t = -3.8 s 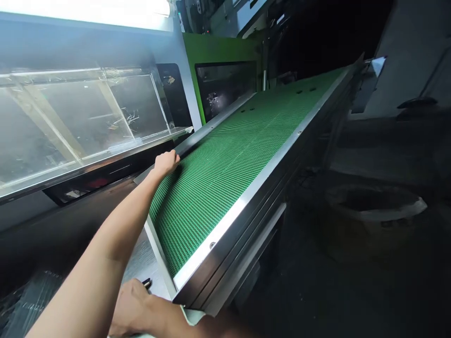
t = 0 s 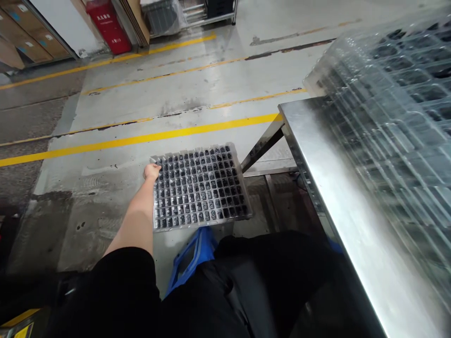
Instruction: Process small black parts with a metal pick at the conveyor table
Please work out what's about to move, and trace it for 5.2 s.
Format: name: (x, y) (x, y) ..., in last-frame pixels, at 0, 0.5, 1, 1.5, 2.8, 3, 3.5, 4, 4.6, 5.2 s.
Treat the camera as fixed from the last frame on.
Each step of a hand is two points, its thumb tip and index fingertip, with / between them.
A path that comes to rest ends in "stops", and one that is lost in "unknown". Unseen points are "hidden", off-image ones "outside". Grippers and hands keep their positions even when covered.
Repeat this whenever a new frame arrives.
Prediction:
small black plastic parts: (159, 168) (156, 138) (266, 233) hidden hidden hidden hidden hidden hidden hidden
left hand: (160, 165)/(156, 165) (161, 121)/(165, 124) unknown

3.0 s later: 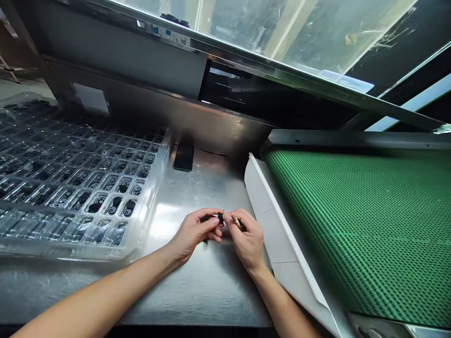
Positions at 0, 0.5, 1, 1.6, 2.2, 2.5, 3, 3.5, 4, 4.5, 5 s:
metal pick: (237, 222) (234, 222) (235, 221) (226, 220) (226, 221) (226, 221) (226, 222) (232, 221) (242, 222) (223, 230) (225, 230)
small black plastic parts: (220, 218) (218, 217) (215, 213) (214, 211) (214, 211) (214, 211) (214, 212) (218, 215) (215, 215) (207, 220) (214, 216)
left hand: (223, 218)/(224, 213) (224, 218)/(221, 215) (220, 211)/(220, 208) (217, 209)/(219, 205) (217, 210)/(217, 208) (217, 211)/(218, 208) (217, 210)/(218, 207) (221, 214)/(222, 212) (218, 212)/(218, 211) (201, 200)/(218, 208) (207, 201)/(219, 209)
right hand: (227, 215)/(223, 223) (224, 216)/(220, 221) (227, 214)/(223, 216) (220, 217)/(217, 215) (220, 217)/(217, 202) (220, 217)/(217, 203) (221, 217)/(218, 204) (222, 217)/(222, 218) (233, 214)/(230, 220) (219, 226)/(213, 217) (219, 226)/(213, 222)

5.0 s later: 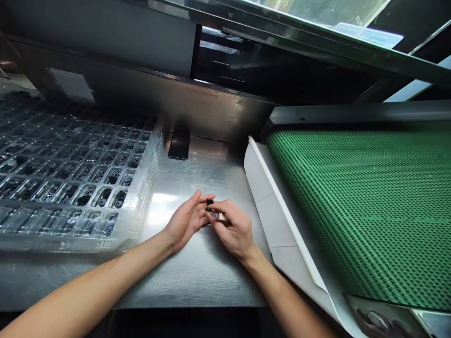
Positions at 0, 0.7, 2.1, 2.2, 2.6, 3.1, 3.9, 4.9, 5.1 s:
metal pick: (221, 217) (234, 206) (231, 202) (226, 202) (223, 208) (223, 208) (222, 207) (225, 204) (230, 206)
left hand: (201, 189)/(215, 197) (219, 210)/(218, 200) (214, 200)/(214, 198) stops
right hand: (215, 213)/(209, 210) (224, 201)/(220, 205) (228, 201)/(222, 194) (225, 203)/(221, 192) (217, 206)/(215, 191) (218, 205)/(213, 192) (218, 205)/(212, 192) (221, 203)/(215, 192) (222, 203)/(219, 199)

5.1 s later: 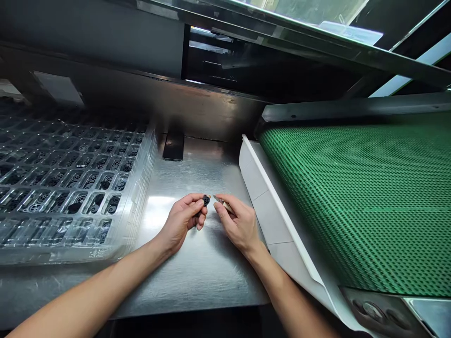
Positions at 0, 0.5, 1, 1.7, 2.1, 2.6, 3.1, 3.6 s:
metal pick: (225, 206) (227, 210) (224, 211) (211, 219) (223, 210) (228, 208) stops
small black plastic parts: (206, 200) (211, 205) (209, 204) (201, 208) (206, 206) (210, 205) stops
left hand: (207, 200)/(208, 199) (214, 205)/(214, 204) (211, 203)/(212, 206) (195, 189)/(209, 197) (202, 197)/(212, 199) (209, 205)/(214, 200) stops
right hand: (217, 203)/(214, 199) (220, 205)/(219, 212) (214, 206)/(214, 212) (209, 216)/(200, 209) (216, 206)/(210, 207) (218, 202)/(217, 211) (216, 202)/(215, 212) (216, 202)/(213, 209)

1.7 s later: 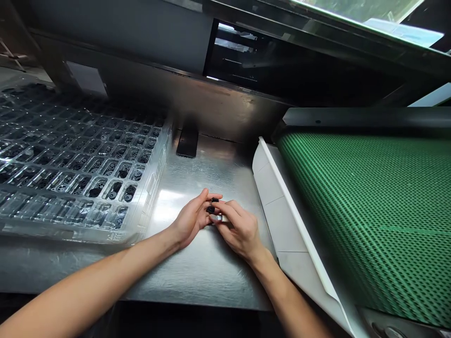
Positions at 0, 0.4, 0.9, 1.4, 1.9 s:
metal pick: (221, 218) (236, 210) (240, 209) stops
small black plastic parts: (212, 206) (218, 204) (221, 205) stops
left hand: (208, 187)/(221, 196) (214, 195)/(224, 198) (221, 204)/(225, 200) stops
right hand: (219, 215)/(212, 207) (228, 206)/(222, 206) (230, 202)/(228, 211) (229, 202)/(226, 211) (228, 202)/(224, 209)

